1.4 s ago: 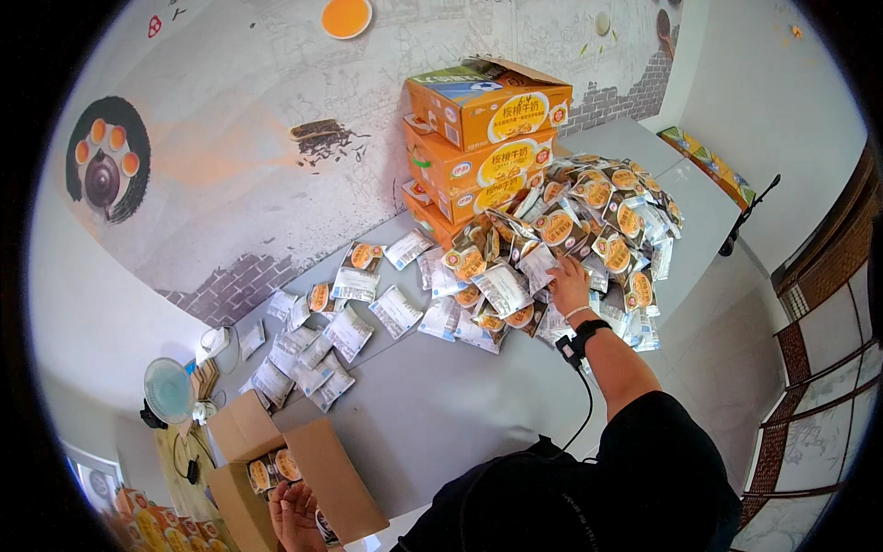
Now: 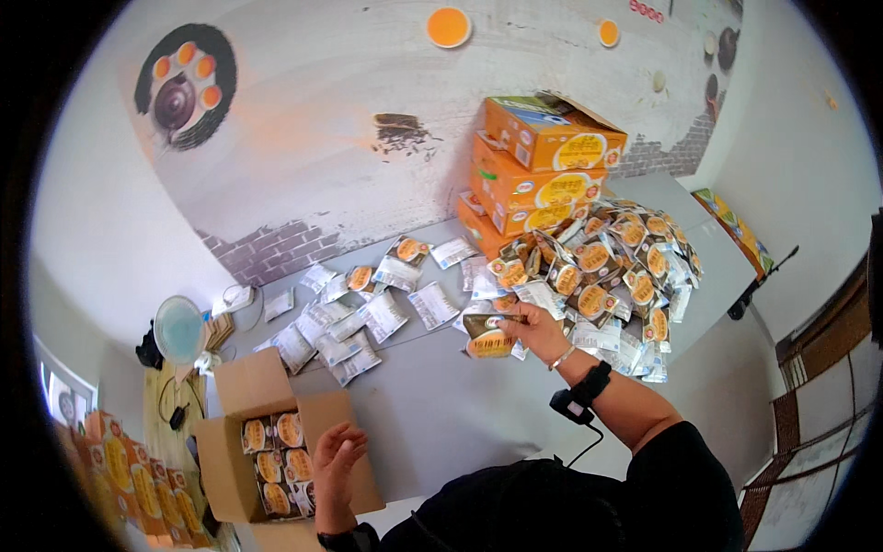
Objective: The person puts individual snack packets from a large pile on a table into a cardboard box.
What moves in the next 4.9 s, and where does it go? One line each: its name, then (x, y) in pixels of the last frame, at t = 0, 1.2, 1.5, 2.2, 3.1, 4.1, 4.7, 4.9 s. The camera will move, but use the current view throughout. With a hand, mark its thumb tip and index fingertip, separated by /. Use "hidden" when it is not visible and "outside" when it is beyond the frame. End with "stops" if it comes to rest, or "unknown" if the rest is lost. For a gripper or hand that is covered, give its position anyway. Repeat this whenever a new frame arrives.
brown and orange walnut milk packet: (488, 335) (390, 448) (377, 441) (369, 447) (411, 431) (380, 460) (305, 473) (307, 465)
left hand: (349, 444)/(346, 426) (387, 459)/(389, 449) (375, 453)/(377, 445) (380, 475)/(366, 448) (401, 443)/(401, 420) (365, 467)/(370, 458) (296, 482)/(295, 475) (298, 475)/(300, 470)
right hand: (503, 324)/(504, 323) (393, 426)/(390, 422) (395, 467)/(394, 456) (391, 466)/(386, 453) (412, 436)/(414, 431) (390, 465)/(386, 451) (403, 422)/(400, 423) (417, 415)/(414, 417)

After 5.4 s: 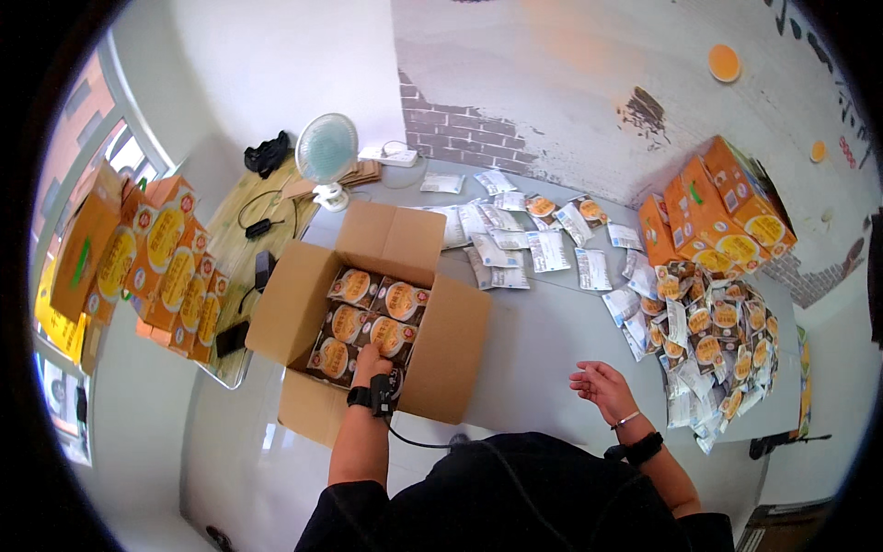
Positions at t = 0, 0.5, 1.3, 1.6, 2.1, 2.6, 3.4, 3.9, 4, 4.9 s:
brown and orange walnut milk packet: (676, 322) (676, 322) (676, 322) (672, 315) (670, 315) (678, 319) (569, 352) (511, 375) (507, 375) (452, 374)
left hand: (387, 360)/(382, 350) (366, 337)/(378, 335) (377, 332)/(387, 325) (393, 343)/(404, 334) (396, 359)/(406, 350) (406, 354)/(415, 347) (497, 367)/(510, 363) (498, 374)/(505, 364) (496, 373)/(502, 363) (447, 371)/(447, 357)
right hand: (592, 367)/(581, 367) (583, 362)/(572, 363) (652, 328)/(668, 318) (653, 331)/(675, 316) (656, 328)/(677, 315) (688, 312)/(674, 312) (602, 343)/(563, 344) (538, 379)/(524, 366) (531, 388)/(524, 370) (493, 389)/(488, 370)

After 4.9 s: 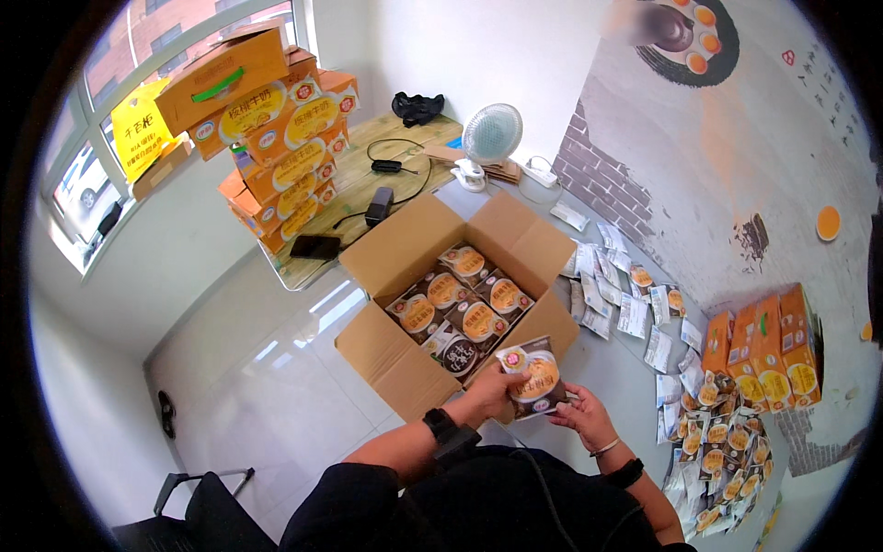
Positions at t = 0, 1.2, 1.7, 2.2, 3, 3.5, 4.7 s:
brown and orange walnut milk packet: (533, 377) (432, 280) (431, 277) (428, 278) (440, 282) stops
left hand: (527, 373)/(529, 362) (431, 297)/(435, 284) (446, 279)/(445, 269) (433, 269)/(431, 266) (452, 280)/(458, 277) (506, 321)/(520, 320) (537, 354)/(546, 354)
right hand: (562, 405)/(560, 388) (630, 429)/(623, 423) (627, 426)/(619, 422) (630, 429)/(622, 425) (659, 445)/(653, 444) (671, 456)/(663, 454) (678, 441)/(675, 443)

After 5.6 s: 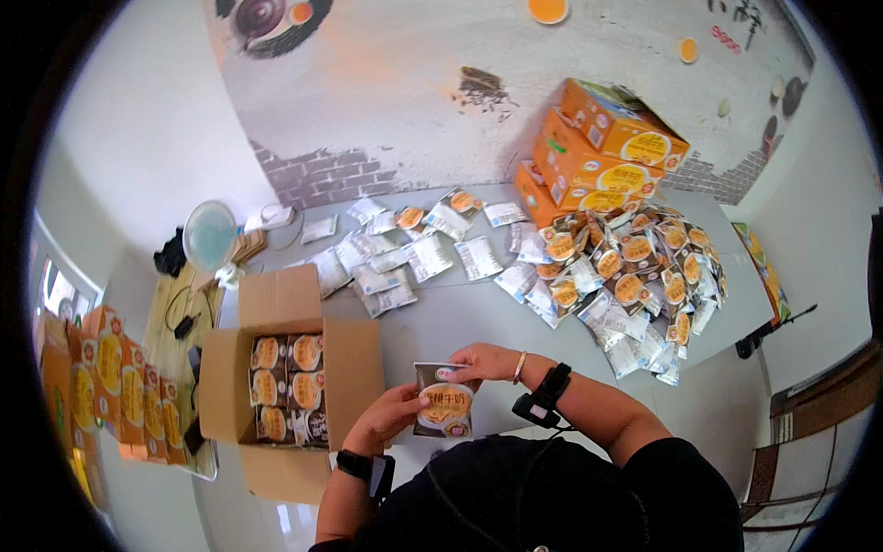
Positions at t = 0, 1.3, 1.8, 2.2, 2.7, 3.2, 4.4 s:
brown and orange walnut milk packet: (444, 400) (368, 403) (294, 408) (275, 418) stops
left hand: (426, 398)/(438, 388) (369, 403)/(369, 393) (288, 411)/(291, 402) (277, 420)/(278, 419) (280, 426)/(273, 428) (277, 429)/(271, 428) (260, 413)/(266, 407)
right hand: (448, 377)/(449, 382) (414, 395)/(409, 391) (449, 371)/(445, 371) (459, 367)/(454, 369) unknown

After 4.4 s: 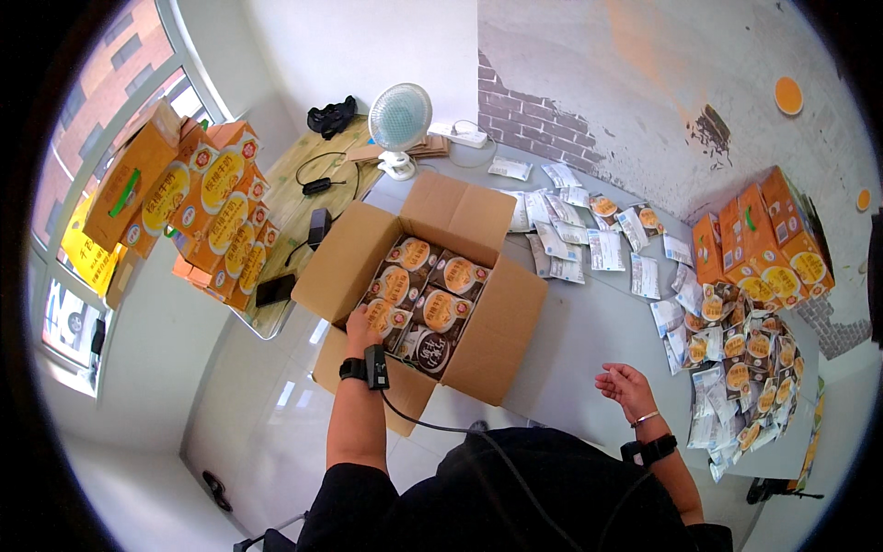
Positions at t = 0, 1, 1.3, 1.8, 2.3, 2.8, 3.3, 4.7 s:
brown and orange walnut milk packet: hidden (697, 348) (697, 348) (697, 348) (698, 347) (691, 343) (691, 346) (608, 373)
left hand: (364, 305)/(374, 302) (416, 279)/(427, 279) (454, 277)/(467, 275) (512, 299)/(528, 300) (513, 320)/(529, 321) (509, 333)/(526, 334) (515, 336)/(532, 338) (606, 410)/(614, 368)
right hand: (615, 369)/(606, 368) (629, 375)/(620, 375) (641, 371)/(631, 370) (677, 363)/(680, 361) (674, 355)/(706, 346) (667, 356)/(700, 340) (669, 362)/(696, 341) (586, 390)/(599, 361)

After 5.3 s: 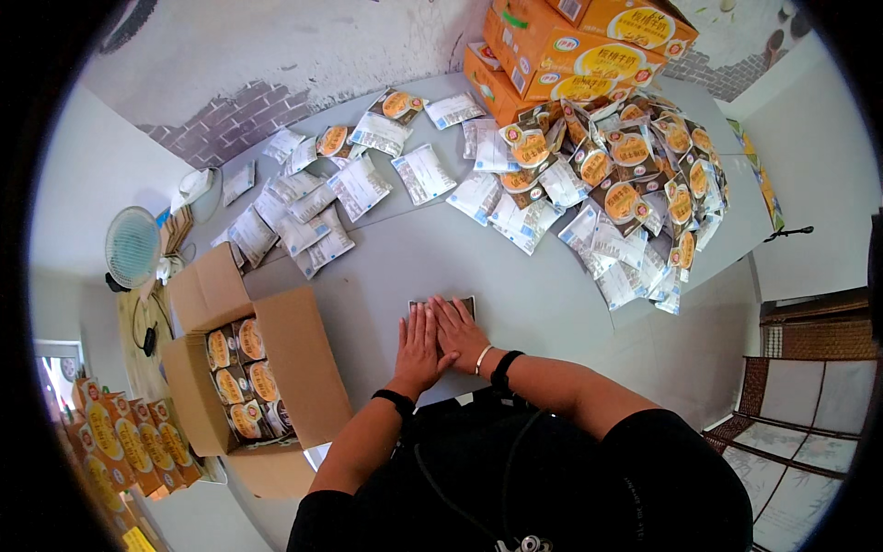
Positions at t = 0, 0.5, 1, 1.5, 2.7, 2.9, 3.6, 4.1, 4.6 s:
brown and orange walnut milk packet: (441, 316) (445, 321) (442, 323) (423, 329) (322, 384) (308, 395) (265, 416) (280, 403) (283, 407)
right hand: (436, 342)/(428, 309) (481, 307)/(478, 292) (470, 302)/(471, 309) (459, 320)/(454, 323) (353, 369)/(355, 373) (333, 375)/(338, 379) (275, 403)/(280, 408) (274, 408)/(279, 409) (280, 411)/(286, 408)

